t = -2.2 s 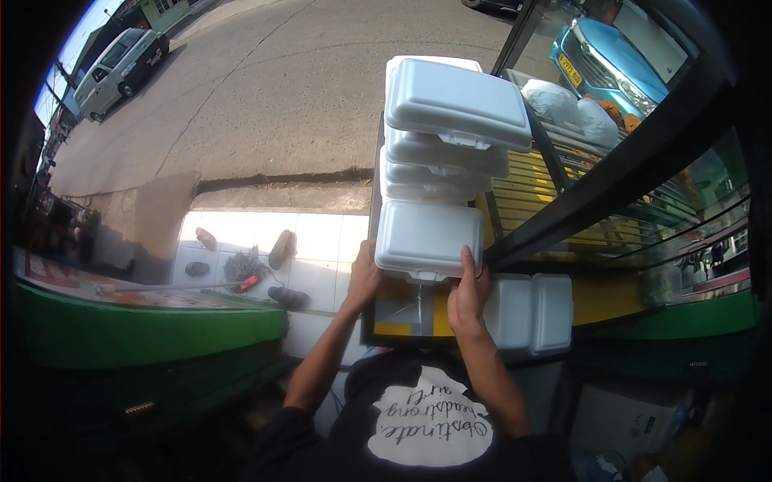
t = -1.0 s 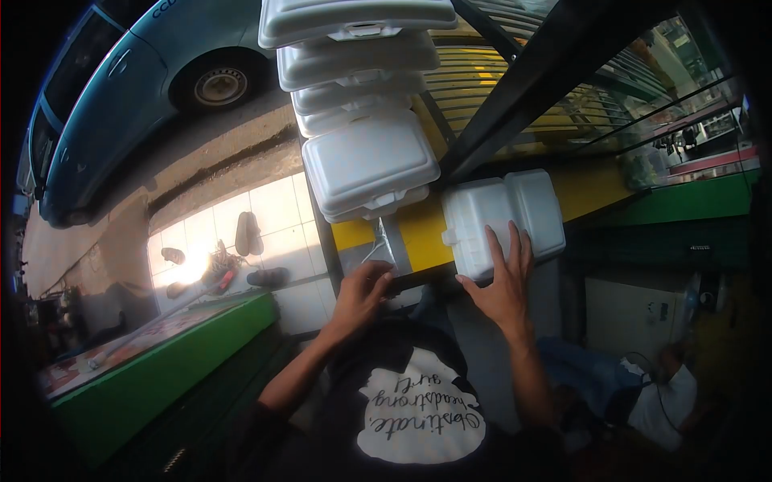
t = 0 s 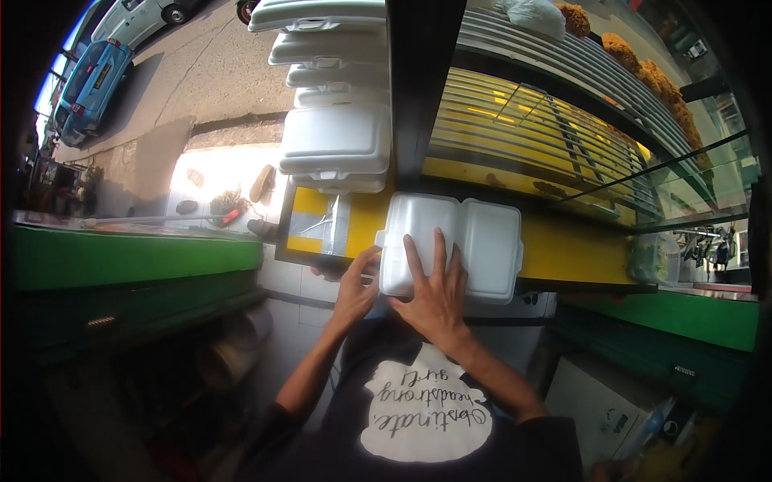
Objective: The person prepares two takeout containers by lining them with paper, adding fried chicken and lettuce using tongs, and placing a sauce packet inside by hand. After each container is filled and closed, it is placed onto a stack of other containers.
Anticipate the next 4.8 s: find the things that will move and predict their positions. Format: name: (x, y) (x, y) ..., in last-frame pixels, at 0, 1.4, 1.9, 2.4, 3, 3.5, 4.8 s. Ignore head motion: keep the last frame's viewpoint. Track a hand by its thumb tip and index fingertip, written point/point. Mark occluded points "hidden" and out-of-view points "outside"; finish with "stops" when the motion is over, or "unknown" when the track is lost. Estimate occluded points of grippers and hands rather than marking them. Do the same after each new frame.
white foam takeout container: (456, 247) (572, 274) (578, 264) (594, 264) (594, 264) (594, 264) (555, 266)
sliding glass door: (669, 151) (669, 151) (669, 151) (669, 151) (704, 187) (652, 135) (622, 150)
left hand: (382, 275)/(378, 250) (435, 293)/(430, 251) (526, 306)/(535, 272) (568, 282)/(561, 255) (597, 223)/(594, 191) (577, 225)/(568, 183) (561, 274)/(564, 242)
right hand: (399, 295)/(410, 239) (577, 308)/(572, 304) (593, 290)/(583, 289) (652, 270)/(653, 261) (689, 236)/(696, 214) (664, 230)/(675, 195) (684, 237)/(679, 239)

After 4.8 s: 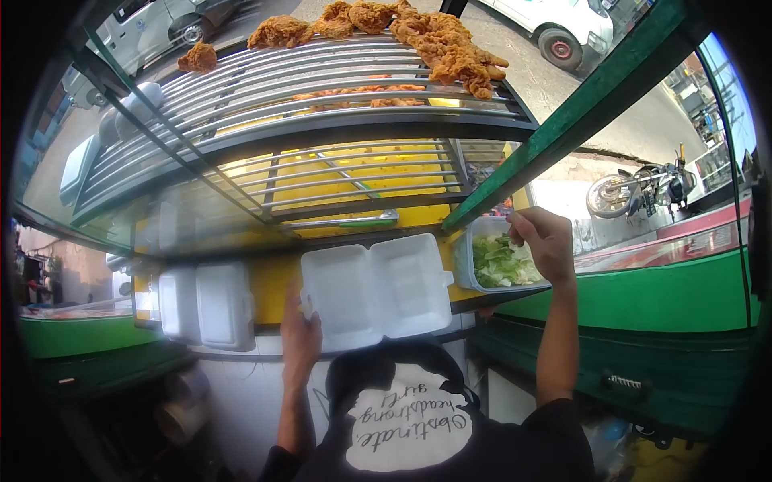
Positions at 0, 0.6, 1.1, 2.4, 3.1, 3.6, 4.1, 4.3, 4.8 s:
white foam takeout container: (376, 292) (353, 281) (353, 281) (353, 281) (353, 281) (353, 281) (353, 281) (353, 281) (388, 270)
brown paper liner: hidden hidden (503, 142) (544, 135) (392, 287) (402, 278) (411, 275) (411, 271) (405, 261)
left hand: (311, 315)/(287, 281) (323, 313)/(291, 287) (315, 312)/(282, 288) (307, 313)/(277, 292) (373, 306)/(366, 291) (378, 292)/(364, 259) (400, 293)/(397, 265) (400, 295)/(398, 264) (396, 319)/(399, 289)
right hand: (515, 218)/(508, 223) (494, 125)/(493, 103) (504, 126)/(510, 100) (550, 129)/(543, 136) (434, 330)/(423, 315) (431, 291)/(428, 275) (430, 293)/(430, 275) (426, 294)/(426, 269) (421, 297)/(408, 267)

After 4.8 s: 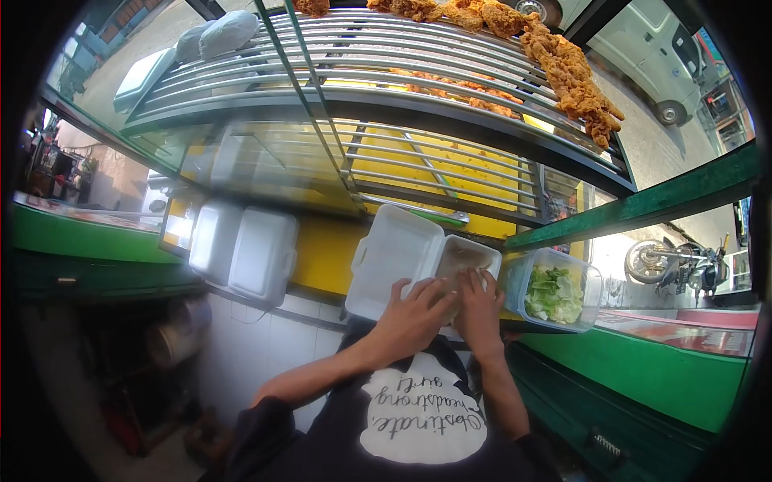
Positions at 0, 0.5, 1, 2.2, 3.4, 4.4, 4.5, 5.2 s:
white foam takeout container: (432, 268) (393, 278) (340, 294) (331, 269) (353, 273) (363, 279) (362, 280) (376, 283)
brown paper liner: (462, 268) (416, 286) (371, 294) (349, 274) (363, 283) (378, 297) (383, 299) (436, 304)
metal tongs with green grips: (420, 213) (420, 213) (420, 213) (501, 176) (494, 295) (442, 316) (465, 321) (593, 311)
fried chicken piece: hidden hidden hidden (453, 108) (425, 216) (359, 262) (379, 263) (451, 275)
left hand: (437, 322)/(450, 294) (387, 323)/(383, 314) (346, 337)/(349, 330) (311, 309)/(323, 312) (314, 319)/(323, 317) (327, 323)/(344, 322) (337, 321)/(348, 321) (406, 347)/(410, 338)
right hand: (463, 306)/(462, 273) (435, 311)/(417, 286) (414, 250)/(421, 227) (495, 216)/(521, 222) (509, 354)/(521, 326) (472, 364)/(485, 328) (498, 374)/(511, 339) (616, 336)/(619, 312)

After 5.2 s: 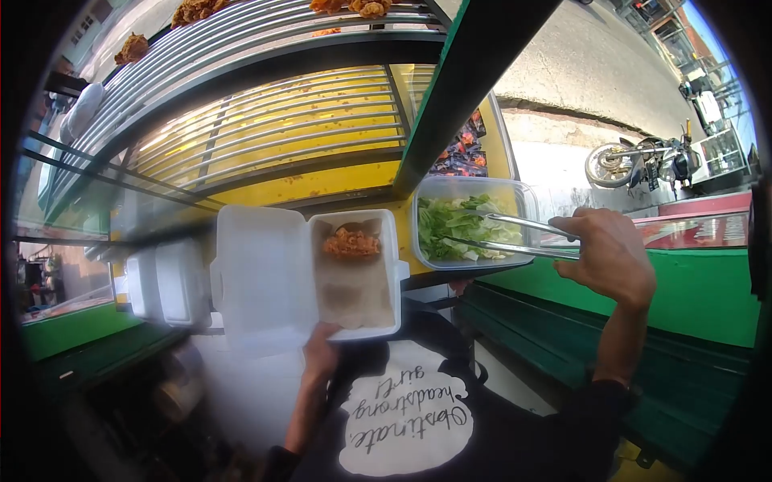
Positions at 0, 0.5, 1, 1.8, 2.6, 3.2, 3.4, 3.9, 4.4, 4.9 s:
brown paper liner: (353, 280) (362, 281) (367, 272) (362, 272) (362, 275) (364, 276) (366, 274) (366, 273) (360, 262) (337, 263)
metal tongs with green grips: (521, 236) (506, 227) (469, 295) (466, 274) (526, 262) (503, 222) (507, 221) (504, 222) (468, 298) (424, 281)
fried chicken piece: (351, 245) (356, 249) (362, 242) (363, 241) (361, 257) (361, 258) (361, 256) (362, 255) (351, 246) (328, 251)
green lettuce leaf: hidden (444, 225) (376, 289) (357, 300) (369, 300) (370, 298) (371, 297) (371, 295) (359, 296) (338, 295)
green lettuce leaf: hidden hidden hidden hidden hidden (441, 217) (441, 213) (442, 211) (356, 285) (339, 275)
left hand: (336, 334)/(336, 323) (344, 336)/(345, 327) (347, 335)/(342, 328) (344, 332)/(338, 325) (340, 324)/(345, 321) (348, 327)/(350, 320) (346, 323)/(350, 317) (344, 327)/(346, 317) (338, 318)/(343, 309) (322, 316)/(327, 308)
right hand: (566, 261)/(561, 227) (560, 244)/(551, 224) (521, 318)/(512, 286) (531, 307)/(519, 256) (583, 302)/(576, 256) (547, 242)/(544, 223) (553, 243)/(552, 223) (550, 246)/(548, 223) (514, 330)/(506, 289) (461, 322)/(456, 287)

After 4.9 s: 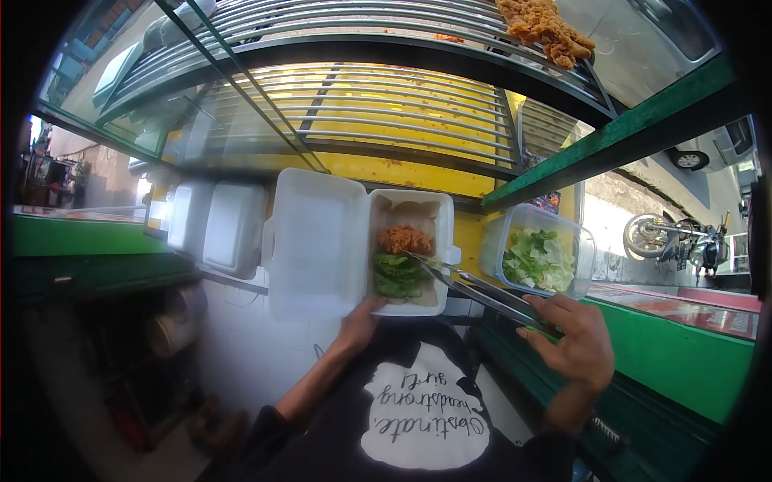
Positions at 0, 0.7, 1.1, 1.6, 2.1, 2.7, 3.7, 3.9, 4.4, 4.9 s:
white foam takeout container: (368, 249) (317, 265) (301, 265) (294, 264) (314, 260) (350, 252) (331, 286) (330, 289) (354, 263) (362, 252)
sliding glass door: (199, 108) (199, 108) (199, 108) (199, 99) (329, 74) (396, 79) (382, 93) stops
brown paper liner: (404, 254) (354, 267) (336, 267) (331, 263) (352, 260) (390, 258) (371, 280) (369, 282) (390, 265) (392, 269)
metal tongs with green grips: (489, 293) (393, 168) (373, 170) hidden hidden hidden (381, 173) stops
fried chicken piece: (405, 241) (352, 255) (332, 256) (329, 252) (349, 247) (391, 245) (370, 269) (368, 273) (388, 254) (392, 256)
green lettuce leaf: (396, 284) (351, 295) (332, 296) (331, 292) (351, 287) (384, 286) (373, 310) (372, 311) (387, 294) (382, 290)
green lettuce leaf: (397, 266) (361, 282) (345, 282) (343, 278) (360, 274) (389, 271) (370, 293) (370, 296) (391, 279) (391, 278)
dark sauce packet: hidden hidden hidden hidden hidden hidden (534, 162) (527, 165) (546, 253) (389, 237)
left hand: (375, 301)/(381, 294) (325, 312)/(331, 311) (311, 317)/(315, 314) (311, 317)/(315, 313) (324, 308)/(332, 300) (357, 303)/(363, 300) (360, 334)/(358, 323) (358, 339)/(358, 326) (366, 311)/(369, 304) (356, 302)/(359, 297)
right hand: (526, 334)/(529, 303) (387, 177)/(397, 152) (375, 181)/(384, 160) (209, 127)/(207, 131) (288, 123)/(291, 117) (439, 123)/(432, 124) (534, 166)/(538, 163) (536, 172)/(536, 166) (556, 266)/(552, 252) (407, 247)/(401, 234)

